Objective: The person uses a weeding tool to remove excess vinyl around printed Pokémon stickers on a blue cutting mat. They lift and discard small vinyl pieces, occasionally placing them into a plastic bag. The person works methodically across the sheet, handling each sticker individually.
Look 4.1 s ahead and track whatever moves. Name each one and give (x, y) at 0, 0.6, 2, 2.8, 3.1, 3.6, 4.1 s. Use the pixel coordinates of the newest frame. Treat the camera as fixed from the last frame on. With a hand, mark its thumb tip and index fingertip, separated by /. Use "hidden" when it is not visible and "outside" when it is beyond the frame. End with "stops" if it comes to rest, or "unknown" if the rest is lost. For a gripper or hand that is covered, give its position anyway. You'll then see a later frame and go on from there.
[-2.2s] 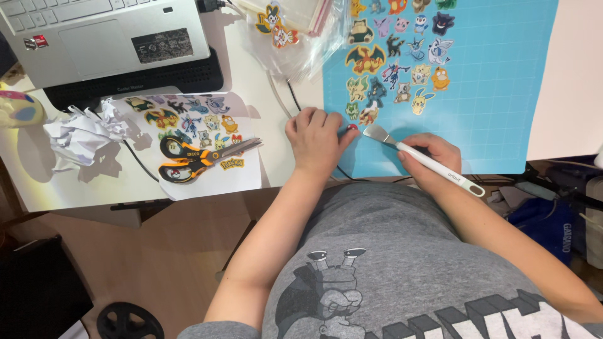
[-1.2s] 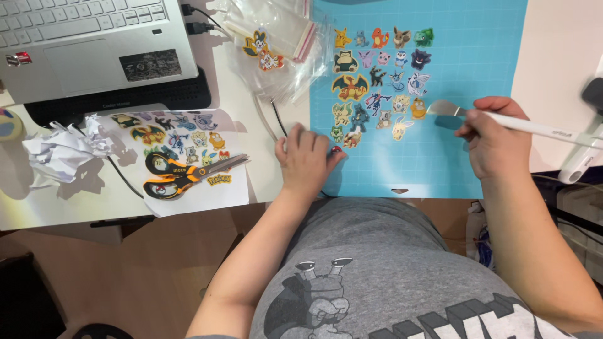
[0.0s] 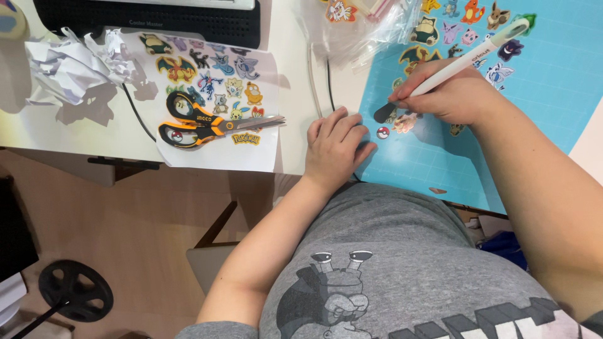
white-handled craft spatula: (452, 69) (443, 67) (457, 71) (473, 61) (526, 109) (573, 164) (487, 162)
blue cutting mat: (490, 92) (490, 92) (490, 92) (490, 92) (490, 92) (490, 92) (505, 85)
left hand: (374, 140)/(363, 133) (374, 140)/(363, 135) (375, 140)/(364, 133) (368, 134)/(373, 131) (364, 132)/(382, 128) (364, 135)/(355, 107) (395, 128)/(368, 113)
right hand: (407, 105)/(395, 96) (403, 105)/(394, 102) (409, 108)/(403, 100) (416, 98)/(416, 88) (455, 121)/(465, 112) (535, 159)/(540, 162) (485, 173)/(499, 175)

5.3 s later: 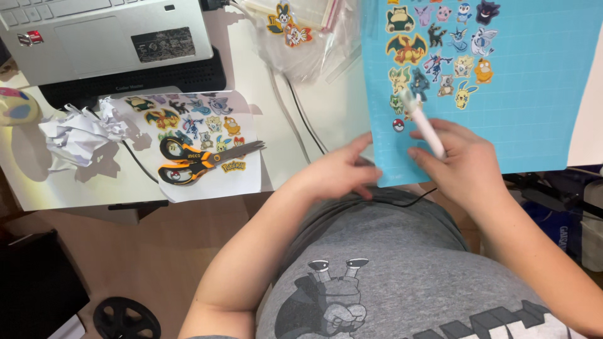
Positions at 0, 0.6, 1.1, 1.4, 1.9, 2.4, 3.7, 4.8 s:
white-handled craft spatula: (430, 135) (474, 135) (472, 142) (493, 138) (496, 131) (577, 148) (454, 175) (465, 171)
blue cutting mat: (476, 71) (494, 81) (502, 90) (507, 91) (509, 91) (499, 93) (486, 68) (486, 68)
left hand: (382, 173)/(389, 135) (411, 140)/(413, 132) (432, 157)/(438, 156) (442, 160)/(446, 165) (435, 159)/(438, 158) (409, 153)/(407, 138) (418, 136)/(420, 97) (415, 141)/(417, 99)
right hand: (415, 154)/(414, 135) (440, 152)/(437, 145) (443, 163)/(444, 142) (450, 164)/(453, 146) (460, 155)/(454, 144) (576, 155)/(561, 136) (447, 150)/(448, 137) (464, 139)/(453, 131)

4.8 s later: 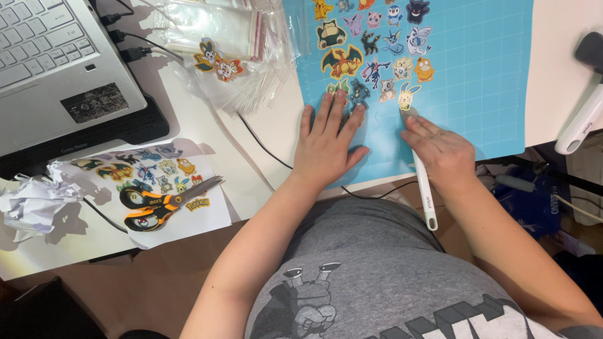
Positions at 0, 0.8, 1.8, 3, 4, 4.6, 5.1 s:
white-handled craft spatula: (421, 170) (410, 171) (410, 159) (403, 153) (524, 137) (494, 113) (438, 120)
yellow blue-eared Minun sticker: (407, 97) (407, 97) (407, 97) (409, 100) (432, 118) (348, 150) (347, 149)
left hand: (370, 147)/(362, 107) (371, 149)/(366, 110) (371, 149)/(365, 109) (370, 148)/(364, 109) (337, 134)/(344, 107) (338, 157)/(339, 150) (335, 161)/(336, 158)
right hand: (415, 140)/(405, 132) (408, 142)/(401, 144) (407, 122)/(400, 127) (401, 115)/(397, 117) (464, 131)/(476, 121) (458, 136)/(453, 125) (365, 144)/(369, 144)

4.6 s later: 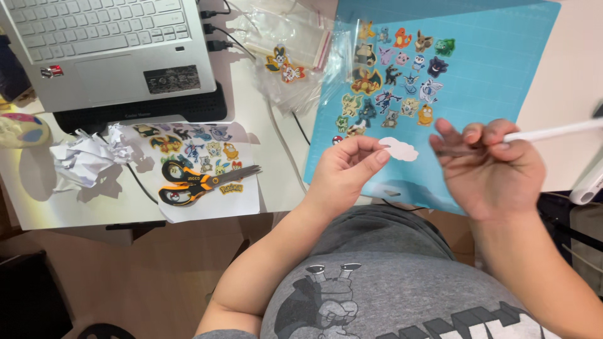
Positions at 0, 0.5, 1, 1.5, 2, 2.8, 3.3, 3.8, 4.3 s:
white-handled craft spatula: (528, 137) (476, 139) (453, 130) (481, 156) (491, 181) (475, 169) (477, 164) (513, 152) (490, 159)
yellow blue-eared Minun sticker: (398, 150) (393, 152) (386, 143) (276, 82) (284, 76) stops
left hand: (385, 157)/(385, 151) (384, 159)/(382, 158) (372, 152)/(370, 149) (273, 83)/(276, 90) (375, 158)/(372, 156) (414, 163)/(418, 156) (414, 167)/(422, 147) stops
right hand: (493, 153)/(491, 142) (407, 152)/(411, 152) (394, 149)/(402, 155) (485, 155)/(456, 143) (487, 179)/(477, 174) (467, 170)/(456, 145) (474, 162)/(450, 132) (490, 141)/(458, 129) (474, 152)/(450, 134)

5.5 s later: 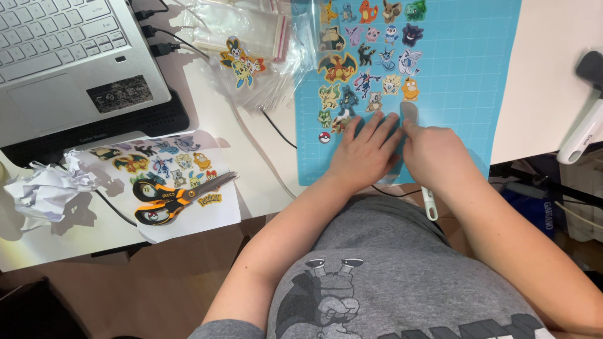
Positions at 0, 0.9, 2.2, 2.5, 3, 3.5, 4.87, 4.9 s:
white-handled craft spatula: (420, 162) (417, 156) (421, 147) (419, 143) (418, 140) (409, 156) (485, 103) (485, 99)
orange Psyduck sticker: (411, 89) (411, 89) (411, 89) (409, 91) (409, 89) (371, 123) (238, 67) (238, 67)
left hand: (399, 153)/(402, 129) (400, 153)/(402, 129) (400, 154)/(401, 129) (401, 154)/(401, 129) (405, 161)/(402, 125) (371, 129)/(356, 105) (381, 139)/(385, 115) (382, 139)/(386, 114)
right hand: (411, 139)/(407, 125) (410, 130)/(405, 120) (412, 120)/(408, 106) (412, 124)/(425, 95) (412, 119)/(409, 106) (386, 154)/(377, 139) (460, 99)/(430, 90) (461, 95)/(430, 88)

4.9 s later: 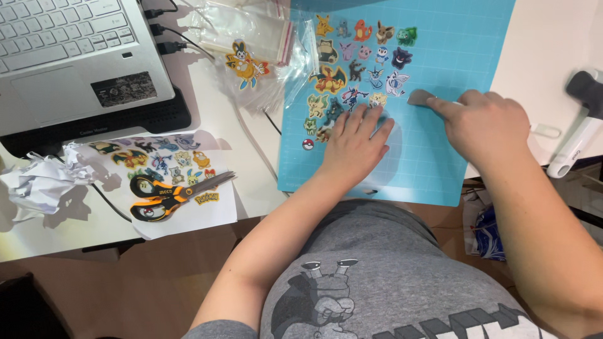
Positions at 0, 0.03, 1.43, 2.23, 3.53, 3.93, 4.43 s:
white-handled craft spatula: (484, 115) (485, 111) (472, 122) (481, 142) (491, 101) (483, 109) (495, 83)
left hand: (382, 146)/(388, 122) (383, 146)/(388, 121) (382, 150)/(387, 127) (394, 130)/(388, 137) (382, 134)/(378, 137) stops
right hand: (461, 110)/(431, 100) (462, 106)/(431, 98) (438, 115)/(424, 110) (452, 131)/(422, 130) (456, 100)/(429, 101) (457, 110)/(418, 93) (472, 89)/(428, 88)

